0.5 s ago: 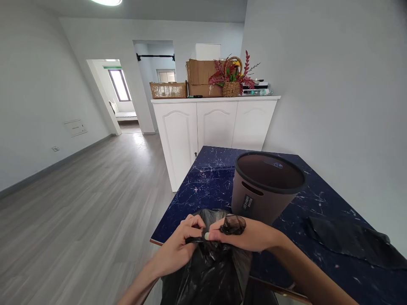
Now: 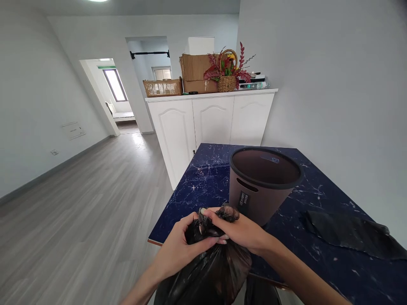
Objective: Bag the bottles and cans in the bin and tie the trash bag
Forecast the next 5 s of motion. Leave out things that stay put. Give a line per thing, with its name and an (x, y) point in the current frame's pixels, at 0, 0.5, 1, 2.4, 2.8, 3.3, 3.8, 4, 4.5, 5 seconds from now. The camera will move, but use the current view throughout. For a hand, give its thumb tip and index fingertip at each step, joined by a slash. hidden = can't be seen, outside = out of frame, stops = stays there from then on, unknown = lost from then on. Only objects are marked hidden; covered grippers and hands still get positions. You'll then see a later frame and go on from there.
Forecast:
filled black trash bag: (207, 264) (207, 262) (204, 262) (199, 251) (198, 252) (277, 232) (372, 209) (333, 176) (314, 182) (325, 180)
empty black bin liner: (351, 234) (351, 234) (351, 234) (351, 234) (351, 234) (351, 234) (351, 234) (351, 234) (351, 234) (354, 226)
left hand: (215, 239)/(213, 227) (201, 230)/(204, 242) (197, 224)/(197, 228) (179, 205)/(186, 205) (182, 210)/(188, 208) (174, 206)/(185, 214) (201, 212)/(200, 215) stops
right hand: (201, 212)/(199, 227) (204, 220)/(216, 233) (206, 230)/(205, 227) (241, 251)/(242, 263) (209, 246)/(210, 228) unknown

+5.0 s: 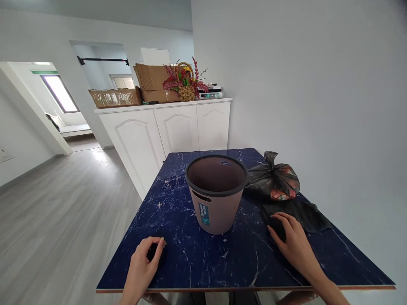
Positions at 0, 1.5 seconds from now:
empty black bin liner: (298, 217) (290, 254)
left hand: (166, 241)/(164, 244) (244, 265)/(244, 260)
right hand: (270, 227)/(272, 217) (317, 249)/(301, 248)

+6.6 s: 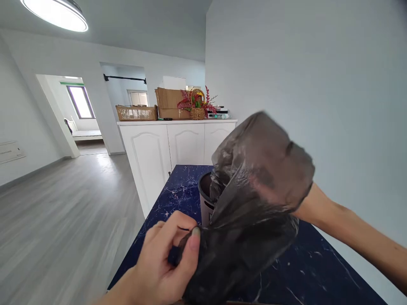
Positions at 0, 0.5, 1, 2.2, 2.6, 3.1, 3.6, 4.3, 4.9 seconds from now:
mauve plastic waste bin: (207, 197) (207, 197) (207, 197) (207, 197) (207, 197) (207, 197) (207, 197) (227, 203) (249, 213)
empty black bin liner: (248, 208) (237, 225) (232, 214) (224, 195) (226, 196) (225, 202) (224, 201) (226, 202) (251, 210)
left hand: (194, 232)/(194, 245) (200, 201)/(197, 215) (196, 188)/(194, 199) (196, 187)/(193, 187) (203, 194)/(199, 185) (202, 223)/(202, 230) (207, 209)/(195, 187) (186, 207)/(188, 199) (184, 213)/(185, 215)

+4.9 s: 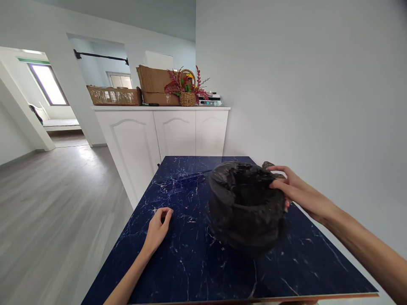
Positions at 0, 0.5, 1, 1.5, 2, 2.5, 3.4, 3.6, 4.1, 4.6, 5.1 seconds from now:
filled black trash bag: (270, 169) (270, 169) (270, 169) (260, 189) (239, 190) (194, 204) (197, 208) (198, 211) (198, 215) (203, 225) (208, 233)
mauve plastic waste bin: (245, 209) (335, 224) (326, 223) stops
empty black bin liner: (246, 204) (345, 219) (328, 217) stops
left hand: (172, 211)/(173, 212) (173, 211)/(173, 212) (173, 212)/(174, 213) (172, 215)/(174, 216) (172, 216)/(175, 216) (169, 210)/(169, 210) (188, 192)/(190, 194) (182, 189)/(183, 189) (186, 193)/(189, 193) (166, 197)/(166, 188) (200, 279)/(211, 270)
right hand: (269, 184)/(267, 171) (385, 201)/(381, 200) unknown

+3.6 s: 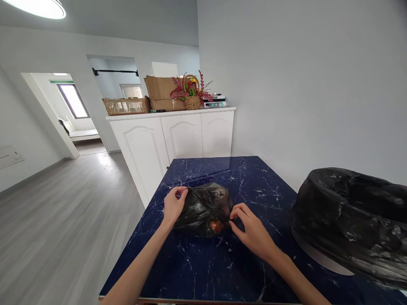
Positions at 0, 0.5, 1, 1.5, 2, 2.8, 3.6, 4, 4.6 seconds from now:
filled black trash bag: (202, 210) (202, 214) (205, 223) (209, 230) (214, 245) (202, 229) (205, 225) (198, 231) (198, 231)
clear plastic bottle with teal cap: hidden hidden hidden hidden hidden (195, 224) (194, 223) (157, 191) (152, 187)
left hand: (187, 189)/(188, 189) (190, 192)/(194, 192) (170, 196)/(171, 187) (204, 276)/(215, 268) outside (167, 243)/(174, 215) (180, 228)/(176, 221) (130, 184)/(127, 180) (154, 169)/(148, 172)
right hand: (232, 220)/(232, 222) (219, 238)/(212, 230) outside/(231, 293) outside outside/(244, 300) (250, 237)/(231, 213) (237, 234)/(224, 219) (238, 238)/(231, 233) (246, 252)/(237, 247)

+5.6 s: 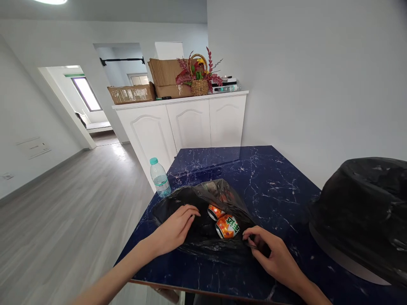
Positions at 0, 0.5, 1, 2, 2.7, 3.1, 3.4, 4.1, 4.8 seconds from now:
filled black trash bag: (203, 222) (207, 215) (207, 221) (208, 233) (204, 233) (204, 232) (205, 232) (209, 231) (209, 232)
clear plastic bottle with teal cap: hidden hidden (189, 207) (174, 242) (141, 195) (147, 190) stops
left hand: (191, 217)/(199, 217) (191, 199)/(191, 192) (181, 201)/(194, 191) (169, 242)/(172, 227) (139, 173)/(133, 177) (146, 172)/(140, 174) (146, 174)/(129, 168) (212, 225)/(218, 216) (220, 219)/(220, 195)
right hand: (254, 247)/(243, 239) (249, 244)/(241, 235) (249, 245)/(241, 231) (247, 250)/(240, 226) (247, 248)/(241, 226) (247, 248)/(240, 225) (247, 250)/(240, 226) (247, 246)/(242, 215) (249, 239)/(244, 212)

